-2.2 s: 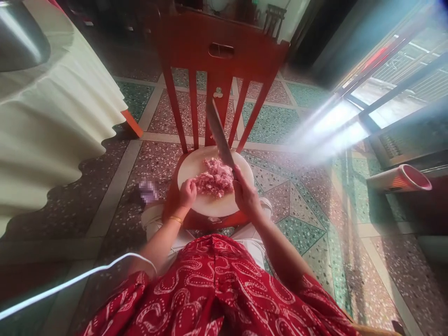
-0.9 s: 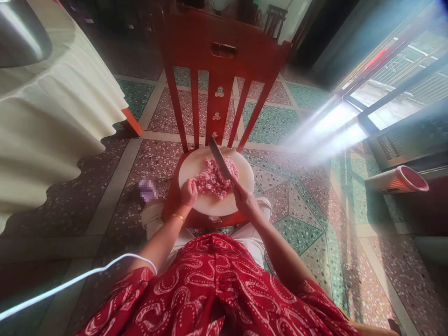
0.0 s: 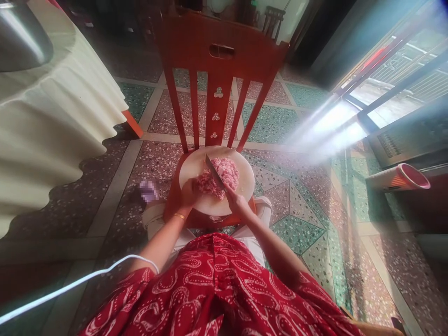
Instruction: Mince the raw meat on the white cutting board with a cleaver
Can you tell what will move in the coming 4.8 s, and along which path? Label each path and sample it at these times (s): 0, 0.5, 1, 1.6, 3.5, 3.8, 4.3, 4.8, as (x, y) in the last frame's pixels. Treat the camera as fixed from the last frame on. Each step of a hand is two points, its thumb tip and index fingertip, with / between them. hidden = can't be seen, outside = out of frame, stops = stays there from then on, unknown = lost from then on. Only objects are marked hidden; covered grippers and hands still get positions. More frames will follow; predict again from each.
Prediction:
steel cleaver: (216, 175) (215, 180) (212, 175) (211, 148) (245, 133) (228, 169) (225, 162) (226, 156)
right hand: (227, 193)/(223, 182) (226, 201)/(223, 189) (225, 198)/(222, 187) (221, 190)/(219, 176) (247, 183)/(251, 166) (235, 189)/(233, 178) (235, 184)/(233, 172) (236, 180)/(234, 168)

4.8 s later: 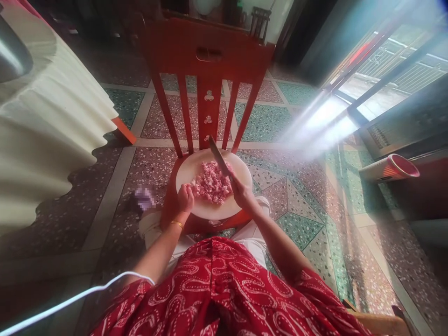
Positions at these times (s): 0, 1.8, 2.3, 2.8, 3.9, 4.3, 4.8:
steel cleaver: (221, 160) (220, 164) (214, 159) (210, 158) (219, 175) (235, 138) (250, 189)
right hand: (232, 183)/(229, 171) (231, 183)/(227, 172) (228, 183)/(225, 171) (225, 185)/(222, 170) (230, 188)/(227, 177) (235, 186)/(236, 172) (256, 210)/(255, 203)

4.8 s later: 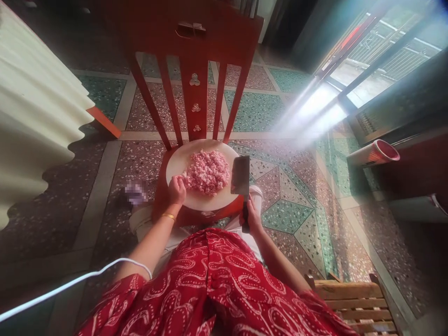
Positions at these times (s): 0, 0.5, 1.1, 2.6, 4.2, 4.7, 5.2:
steel cleaver: (241, 178) (226, 165) (204, 148) (202, 163) hidden (207, 122) hidden
right hand: (247, 199)/(246, 192) (227, 182)/(224, 179) (227, 180)/(223, 168) (221, 185)/(216, 175) unknown

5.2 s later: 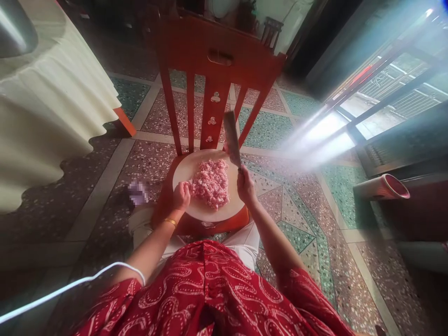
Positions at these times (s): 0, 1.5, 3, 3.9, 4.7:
steel cleaver: hidden (222, 171) (243, 167) (215, 186) (215, 180)

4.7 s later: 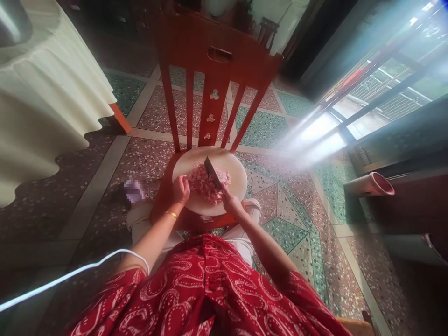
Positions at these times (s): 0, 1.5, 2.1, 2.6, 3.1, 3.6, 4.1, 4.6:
steel cleaver: (214, 175) (203, 175) (208, 165) (209, 158) (238, 116) (211, 148) (213, 162) (215, 170)
left hand: (185, 180)/(186, 177) (185, 177)/(185, 174) (188, 178)/(191, 178) (174, 176)/(175, 172) (200, 180)/(205, 175) (181, 175)/(184, 172) stops
right hand: (223, 195)/(222, 182) (216, 197)/(211, 184) (223, 189)/(218, 176) (223, 183)/(220, 169) (231, 176)/(233, 158) (221, 181)/(219, 167) (224, 181)/(222, 169) (225, 184)/(223, 173)

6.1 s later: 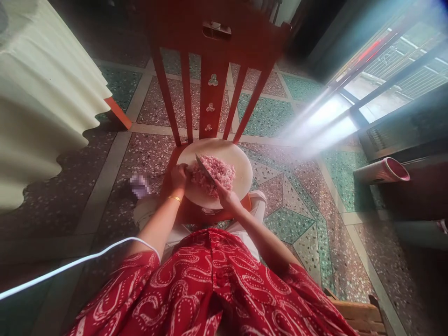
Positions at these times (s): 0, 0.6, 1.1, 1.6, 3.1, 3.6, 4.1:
steel cleaver: (207, 173) (219, 207) (222, 188) (218, 164) (229, 121) (218, 123) (215, 137)
left hand: (185, 169)/(188, 167) (182, 182)/(185, 180) (208, 194)/(210, 189) (202, 156)/(203, 148) (188, 168)/(191, 166) stops
right hand: (219, 190)/(214, 179) (243, 215)/(243, 210) (239, 188)/(240, 185) (232, 175)/(233, 183) (233, 181)/(232, 162) (225, 182)/(224, 165) (221, 187)/(220, 171)

